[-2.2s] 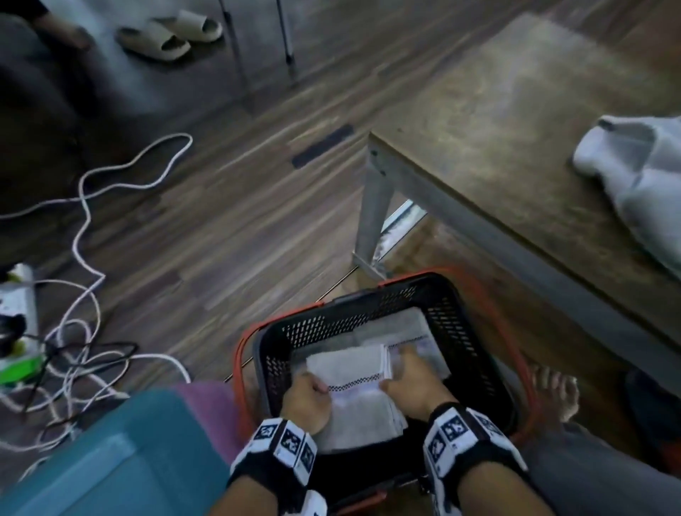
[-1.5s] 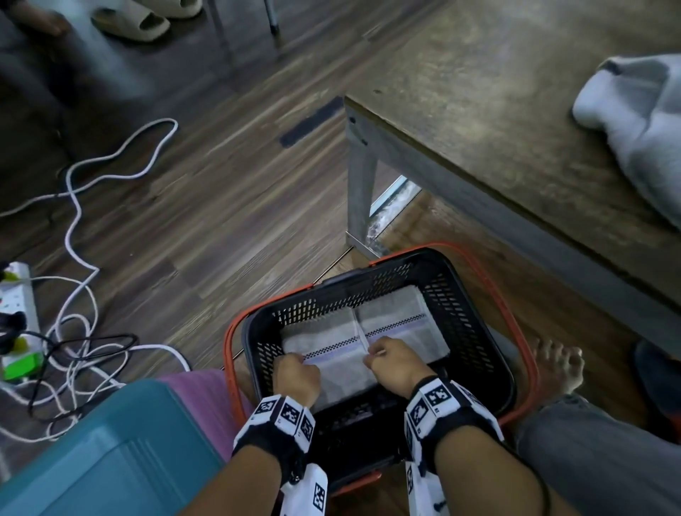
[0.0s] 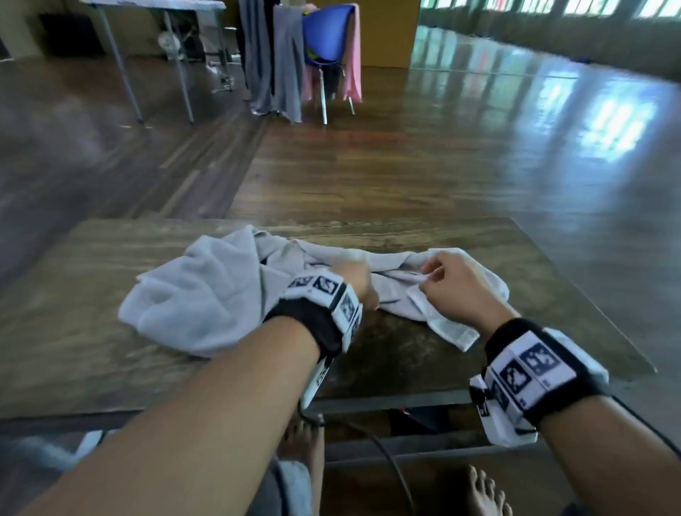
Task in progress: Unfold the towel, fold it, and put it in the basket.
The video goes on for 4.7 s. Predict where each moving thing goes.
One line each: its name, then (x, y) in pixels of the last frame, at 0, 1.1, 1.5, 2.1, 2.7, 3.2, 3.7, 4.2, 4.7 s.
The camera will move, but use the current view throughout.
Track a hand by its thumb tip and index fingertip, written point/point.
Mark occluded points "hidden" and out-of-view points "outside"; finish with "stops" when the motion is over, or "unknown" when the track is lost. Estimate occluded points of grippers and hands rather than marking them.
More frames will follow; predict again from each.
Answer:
white towel with checkered stripe: (396, 282) (449, 269) (468, 270) (482, 284) (464, 277) (451, 303) (444, 338) (427, 338) (410, 192)
left hand: (372, 297)/(365, 291) (415, 202)/(412, 213) (480, 254)/(462, 248) (490, 262)/(473, 264) (394, 221)/(406, 232) (432, 278)/(418, 292) (439, 302)/(420, 315) (426, 276)/(405, 290) (347, 173)/(347, 161)
right hand: (425, 282)/(420, 277) (479, 269)/(489, 236) (485, 256)/(493, 261) (502, 259)/(502, 258) (535, 283)/(542, 295) (476, 313)/(484, 330) (463, 308)/(452, 316) (438, 272)/(455, 285) (479, 189)/(462, 181)

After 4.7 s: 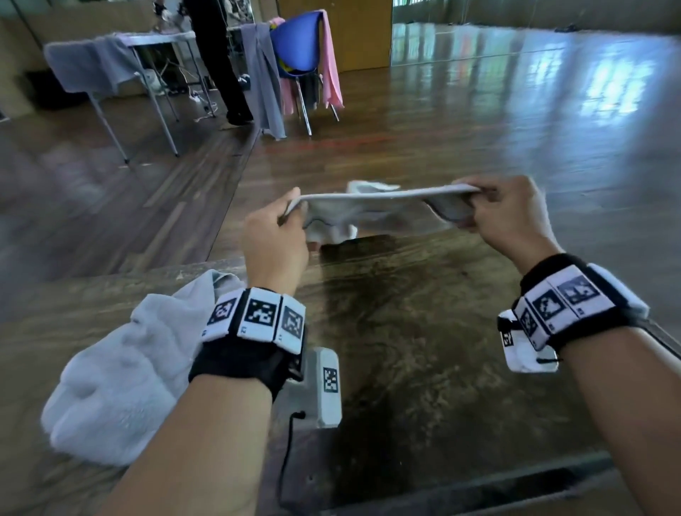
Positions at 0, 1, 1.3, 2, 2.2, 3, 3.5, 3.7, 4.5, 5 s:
white towel with checkered stripe: (383, 211) (422, 256) (433, 290) (420, 301) (419, 314) (422, 383) (417, 365) (425, 401) (423, 412) (437, 389)
left hand: (297, 200)/(298, 185) (318, 261)/(321, 274) (321, 281)/(322, 303) (310, 295)/(283, 331) (327, 303)/(303, 334) (338, 365)/(318, 384) (336, 339)/(322, 366) (336, 345)/(307, 362) (315, 309)/(300, 331) (364, 290)/(362, 284)
right hand: (470, 194)/(447, 187) (550, 267)/(551, 260) (571, 307)/(573, 319) (566, 318)/(539, 318) (544, 306)/(532, 315) (526, 365)/(545, 393) (523, 350)/(537, 362) (557, 378)/(575, 381) (530, 316)/(572, 341) (508, 317)/(489, 301)

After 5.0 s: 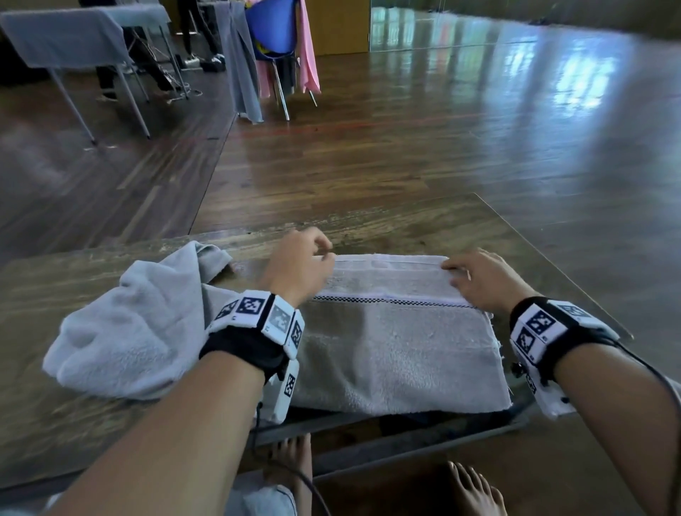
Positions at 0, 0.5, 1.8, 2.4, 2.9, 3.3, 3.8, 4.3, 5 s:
white towel with checkered stripe: (394, 335) (412, 335) (415, 336) (416, 335) (417, 338) (416, 337) (418, 338) (418, 339) (405, 326)
left hand: (332, 251)/(331, 247) (447, 265)/(431, 249) (440, 240)/(432, 245) (443, 235)/(436, 236) (443, 240)/(432, 241) (439, 240)/(430, 240) (451, 241)/(428, 252) (443, 259)/(432, 275) (347, 253)/(340, 260)
right hand: (455, 276)/(441, 264) (434, 267)/(429, 242) (457, 236)/(457, 232) (448, 241)/(447, 238) (447, 239)/(444, 236) (445, 242)/(444, 241) (440, 240)/(440, 244) (442, 244)/(446, 250) (507, 231)/(509, 242)

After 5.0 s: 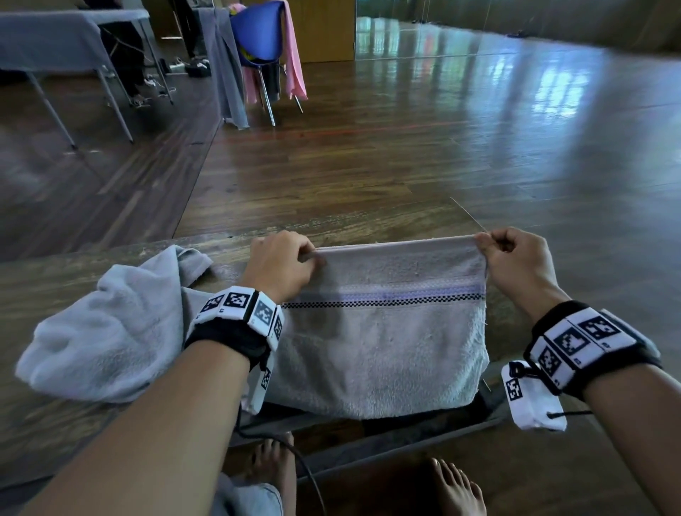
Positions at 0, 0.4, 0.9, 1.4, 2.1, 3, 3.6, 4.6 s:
white towel with checkered stripe: (381, 325) (375, 329) (374, 330) (374, 330) (350, 200) (375, 309) (372, 312) (354, 278)
left hand: (324, 255)/(318, 262) (319, 264)/(293, 273) (307, 263)/(284, 278) (294, 263)/(287, 264) (258, 206)/(247, 206) (291, 276)/(281, 283) (286, 284)/(283, 290) (274, 293)/(248, 306)
right hand: (475, 233)/(477, 243) (469, 239)/(473, 247) (468, 242)/(472, 250) (462, 248)/(471, 260) (476, 203)/(474, 207) (450, 260)/(461, 272) (436, 272)/(440, 276) (446, 289)/(462, 302)

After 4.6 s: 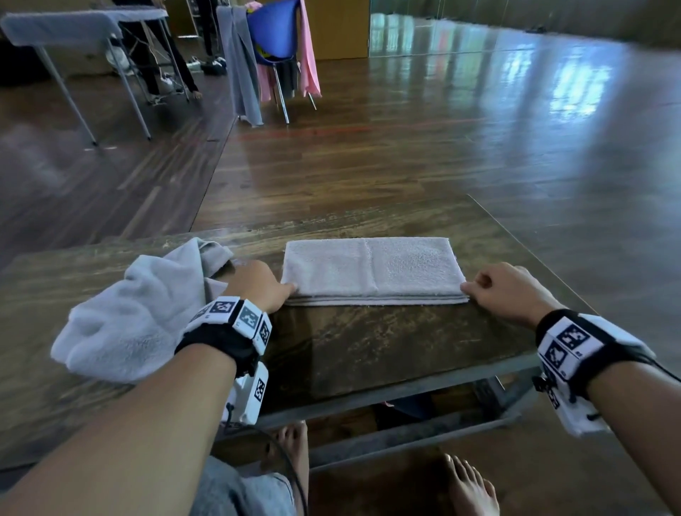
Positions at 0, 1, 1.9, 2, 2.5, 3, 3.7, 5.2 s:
white towel with checkered stripe: (372, 271) (385, 293) (381, 295) (380, 295) (381, 295) (378, 293) (396, 283) (387, 318)
left hand: (293, 285)/(269, 297) (344, 287)/(330, 302) (384, 324)/(365, 269) (383, 325)/(360, 267) (360, 326)/(326, 263) (338, 292)/(312, 271) (350, 322)/(373, 306) (358, 269)/(334, 289)
right hand: (464, 284)/(481, 298) (424, 291)/(444, 311) (384, 319)/(390, 269) (384, 322)/(392, 267) (405, 307)/(419, 262) (375, 316)/(379, 293) (455, 323)/(419, 286) (422, 286)/(426, 305)

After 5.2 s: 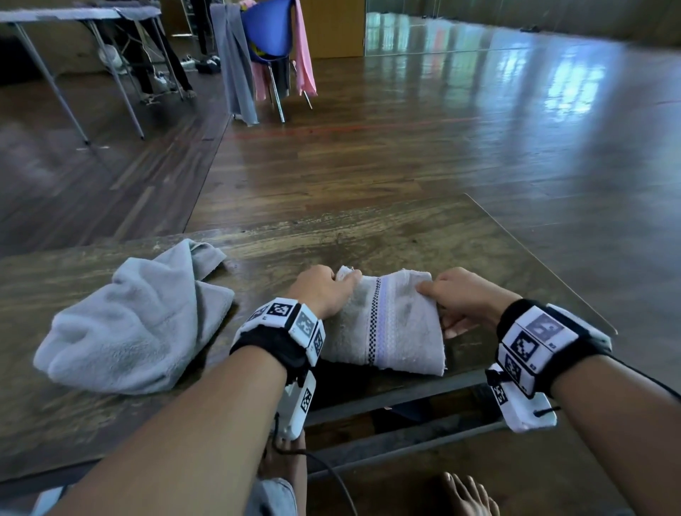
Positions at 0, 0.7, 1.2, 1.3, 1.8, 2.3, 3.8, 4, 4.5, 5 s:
white towel with checkered stripe: (385, 321) (380, 313) (377, 315) (377, 315) (365, 298) outside outside outside outside hidden
plain light grey towel: (136, 322) (136, 322) (136, 322) (136, 322) (136, 322) (136, 322) (136, 322) (136, 322) (142, 327) (288, 242)
left hand: (355, 271)/(330, 291) (363, 272)/(358, 253) (384, 304)/(364, 268) (379, 308)/(346, 265) (358, 274)/(337, 274) (28, 279)/(38, 254) outside outside (42, 370)/(41, 381) (282, 201)/(294, 182)
right hand: (420, 288)/(425, 307) (383, 301)/(405, 281) (382, 300)/(388, 266) (383, 297)/(393, 265) (373, 285)/(410, 265) (139, 289)/(187, 252) outside outside outside (275, 261)/(285, 244)

